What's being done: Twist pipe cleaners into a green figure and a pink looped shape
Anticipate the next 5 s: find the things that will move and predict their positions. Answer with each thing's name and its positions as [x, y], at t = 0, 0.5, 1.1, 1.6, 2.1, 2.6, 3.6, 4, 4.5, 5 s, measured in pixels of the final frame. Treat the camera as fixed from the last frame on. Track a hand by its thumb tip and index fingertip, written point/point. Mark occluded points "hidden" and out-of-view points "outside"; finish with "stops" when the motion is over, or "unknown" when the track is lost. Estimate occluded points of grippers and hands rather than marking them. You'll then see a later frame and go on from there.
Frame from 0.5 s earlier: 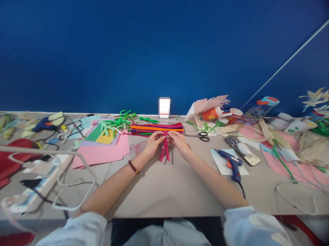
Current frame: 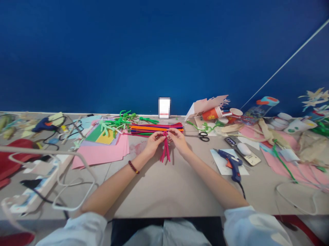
left hand: [166, 137]/[164, 134] [166, 137]/[164, 134] [167, 138]/[168, 139] [166, 138]/[166, 142] [165, 139]/[166, 141] [166, 138]/[166, 142] [166, 138]/[168, 141] [167, 139]/[168, 141] [166, 138]/[166, 141] [167, 139]/[169, 141]

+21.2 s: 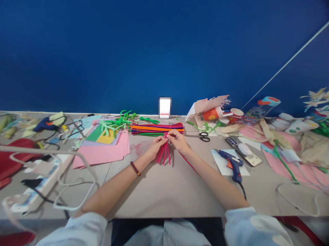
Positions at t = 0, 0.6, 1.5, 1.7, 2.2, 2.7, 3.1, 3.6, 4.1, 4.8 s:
pink pipe cleaner bunch: [167, 141] [166, 142] [165, 136] stops
left hand: [168, 139]/[165, 142] [167, 139]/[166, 140] [162, 136]/[165, 135] [163, 137]/[165, 135] [162, 135]/[165, 134] [163, 135]/[165, 134] [164, 136]/[165, 133] [164, 138]/[166, 136] [164, 139]/[167, 139] [164, 137]/[166, 134]

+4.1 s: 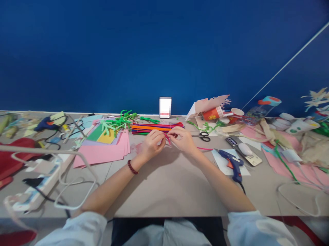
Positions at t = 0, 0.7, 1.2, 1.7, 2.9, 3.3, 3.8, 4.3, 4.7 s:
left hand: [165, 138]/[167, 139] [165, 137]/[167, 134] [164, 135]/[167, 135] [163, 135]/[165, 132] [162, 139]/[168, 136] stops

